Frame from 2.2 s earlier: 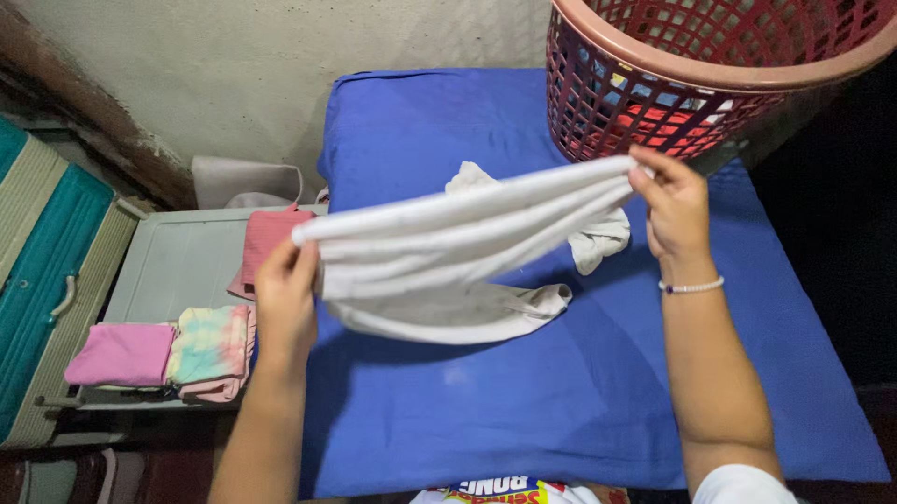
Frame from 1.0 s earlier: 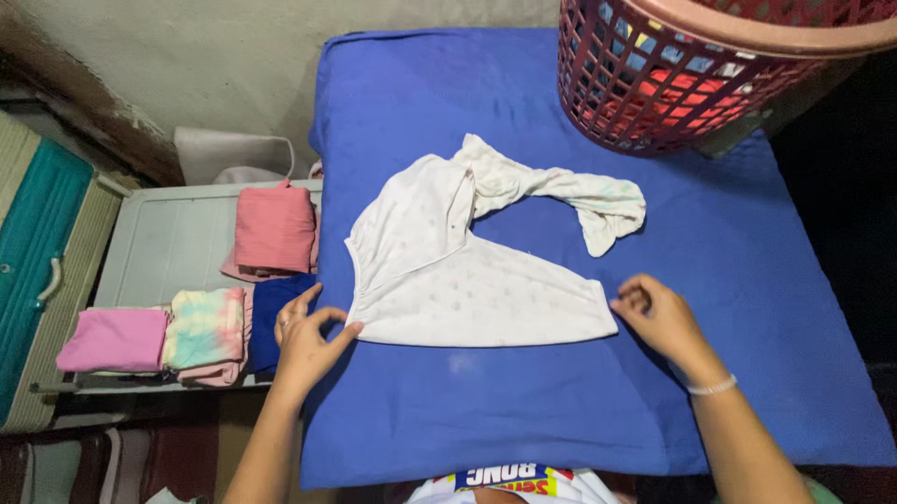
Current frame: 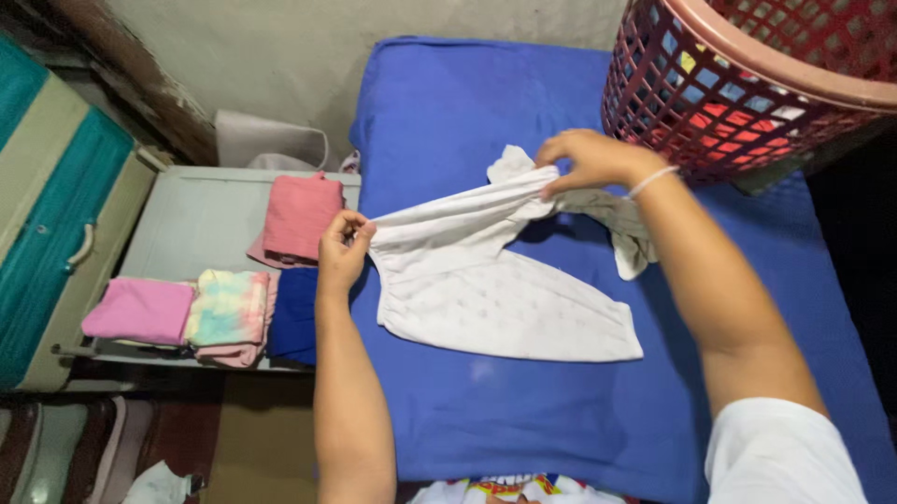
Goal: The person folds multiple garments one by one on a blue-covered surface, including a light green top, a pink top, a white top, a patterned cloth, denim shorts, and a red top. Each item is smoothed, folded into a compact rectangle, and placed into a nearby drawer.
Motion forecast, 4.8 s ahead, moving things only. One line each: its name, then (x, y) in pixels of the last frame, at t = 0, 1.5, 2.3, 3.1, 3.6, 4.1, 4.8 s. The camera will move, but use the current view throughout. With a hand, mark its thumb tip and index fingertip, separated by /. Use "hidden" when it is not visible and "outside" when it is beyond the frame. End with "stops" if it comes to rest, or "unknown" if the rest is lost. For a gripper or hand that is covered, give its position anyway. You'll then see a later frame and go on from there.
white baby pants: (476, 280) (515, 311) (506, 313) (498, 306) (468, 302) (470, 305) (426, 292)
left hand: (372, 225)/(367, 227) (499, 260)/(495, 255) (408, 291)/(385, 275) (495, 374)/(507, 329) (470, 306)/(467, 280) (477, 340)/(476, 302) (380, 281)/(407, 276)
right hand: (545, 200)/(543, 176) (634, 312)/(640, 303) (644, 321)/(654, 304) (605, 317)/(616, 301) (526, 311)/(526, 286) (527, 333)/(534, 303) (401, 398)/(389, 360)

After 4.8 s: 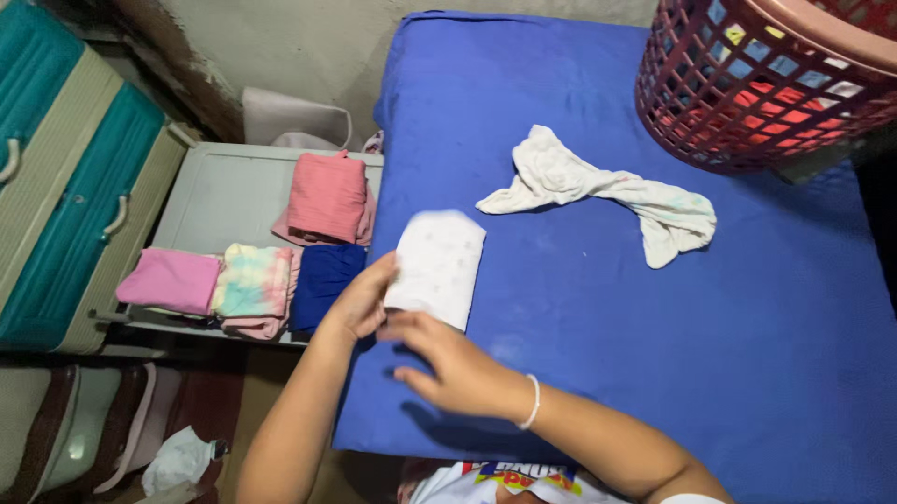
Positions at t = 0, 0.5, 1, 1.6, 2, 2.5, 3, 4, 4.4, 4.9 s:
white baby pants: (437, 269) (429, 265) (402, 263) (198, 304) (121, 268) (157, 271) (149, 270) (152, 274) stops
left hand: (392, 254)/(419, 252) (411, 286)/(380, 251) (411, 274)/(404, 253) (206, 317)/(227, 303) (117, 294)/(142, 273) (164, 287)/(152, 295) (210, 269)/(193, 248) (214, 272)/(195, 253) (211, 264)/(184, 250) (413, 220)/(417, 198)
right hand: (406, 368)/(396, 331) (439, 355)/(428, 312) (450, 275)/(460, 226) (398, 285)/(390, 270) (393, 292)/(384, 289) (398, 291)/(387, 289) (400, 293)/(391, 290) (399, 292)/(390, 290) (395, 298)/(388, 296) (465, 286)/(453, 272)

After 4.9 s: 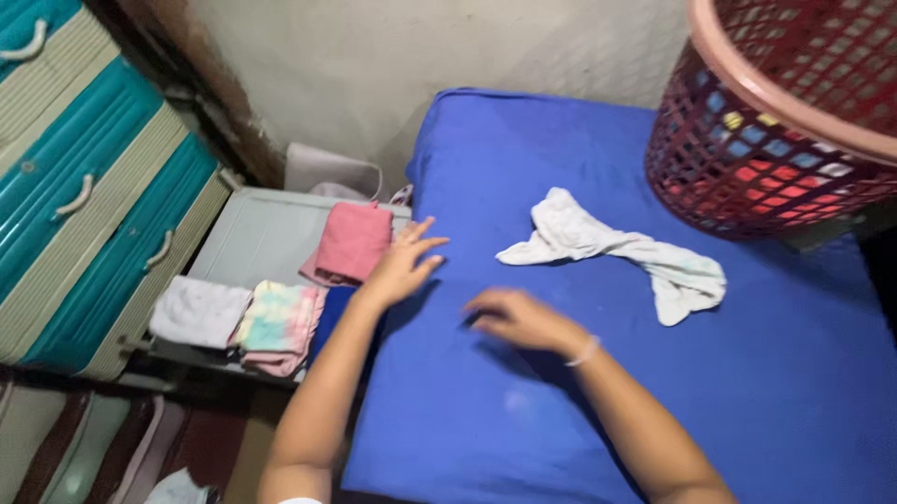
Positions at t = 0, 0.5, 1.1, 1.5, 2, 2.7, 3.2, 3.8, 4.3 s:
white patterned cloth: (617, 246) (592, 234) (548, 254) (513, 313) (509, 264) (546, 342) (535, 339) stops
left hand: (437, 262)/(442, 242) (526, 261)/(524, 242) (485, 225)/(482, 212) (496, 248)/(505, 237) (376, 179)/(374, 177) (394, 378)/(404, 358) (445, 255)/(429, 251) stops
right hand: (483, 327)/(472, 313) (671, 244)/(672, 217) (643, 243)/(645, 228) (554, 304)/(535, 278) (728, 246)/(731, 234) (719, 411)/(710, 395) (662, 283)/(677, 282) (653, 287)/(681, 291) (672, 286)/(694, 292)

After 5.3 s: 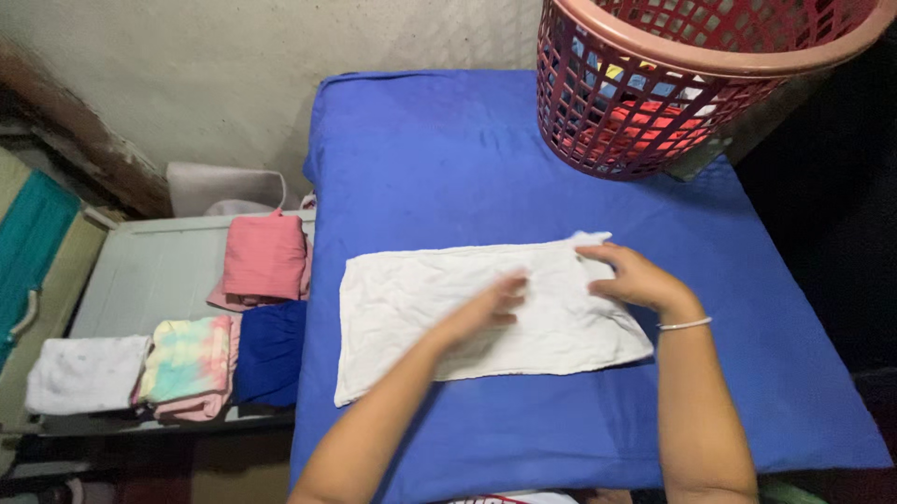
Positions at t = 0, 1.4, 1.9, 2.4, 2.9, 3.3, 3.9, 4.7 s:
white patterned cloth: (484, 311) (446, 311) (436, 307) (434, 310) (437, 310) (441, 314) (438, 324) (479, 308)
left hand: (507, 281)/(527, 275) (467, 265)/(481, 247) (441, 262)/(451, 227) (517, 247)/(504, 235) (524, 243)/(518, 231) (521, 419)/(531, 362) (390, 379)/(374, 364) (506, 384)/(512, 378)
right hand: (588, 289)/(572, 251) (489, 383)/(488, 370) (456, 375)/(454, 361) (528, 374)/(529, 349) (544, 390)/(544, 381) (495, 331)/(470, 307) (378, 268)/(358, 254) (523, 254)/(516, 250)

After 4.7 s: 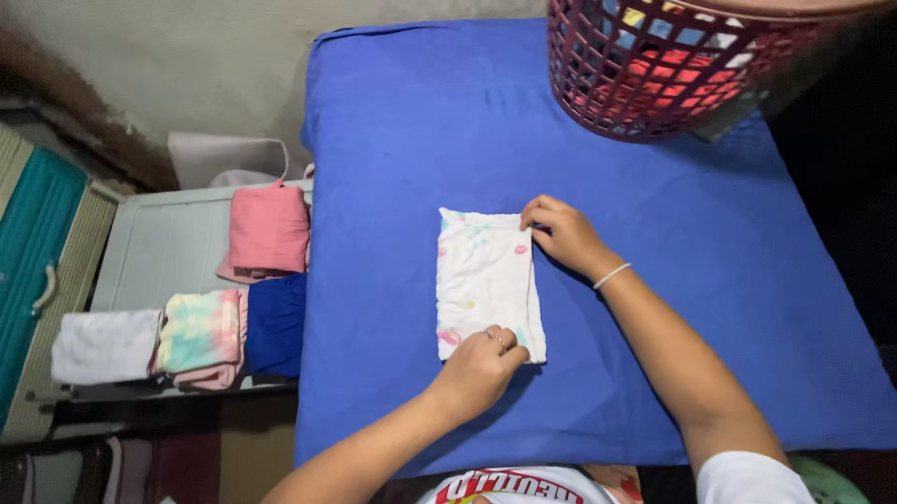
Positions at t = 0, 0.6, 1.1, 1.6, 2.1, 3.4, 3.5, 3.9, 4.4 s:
white patterned cloth: (488, 287) (496, 289) (490, 294) (490, 292) (490, 288) (482, 250) stops
left hand: (515, 364)/(522, 358) (480, 365)/(491, 348) (467, 371)/(477, 360) (459, 379)/(474, 368) (431, 325)/(455, 310) (448, 250)/(437, 240) (450, 251)/(438, 238) (455, 236)/(455, 228) (448, 225)/(437, 211)
right hand: (534, 229)/(526, 225) (504, 227)/(510, 220) (448, 223)/(452, 208) (477, 278)/(454, 235) (551, 330)/(513, 298) (515, 256)/(530, 214) (518, 255)/(533, 214) (467, 270)/(463, 236) (480, 231)/(485, 201)

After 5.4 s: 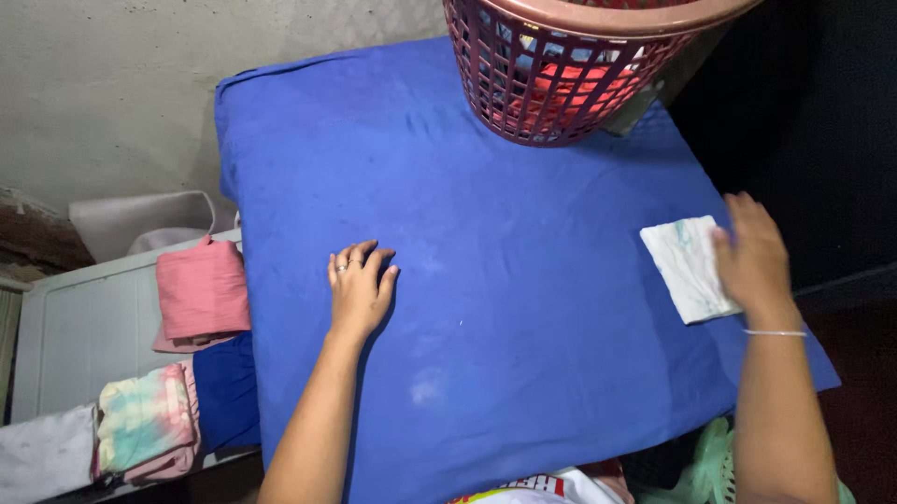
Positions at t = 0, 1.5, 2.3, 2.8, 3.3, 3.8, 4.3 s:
small blue jeans: hidden hidden hidden (427, 300) (422, 316) (386, 302) (387, 295)
left hand: (395, 269)/(390, 253) (397, 265)/(391, 246) (395, 262)/(387, 241) (373, 268)/(379, 252) (329, 265)/(330, 259) (270, 253)/(256, 226) (324, 243)/(318, 231)
right hand: (713, 232)/(731, 203) (520, 25)/(518, 29) unknown

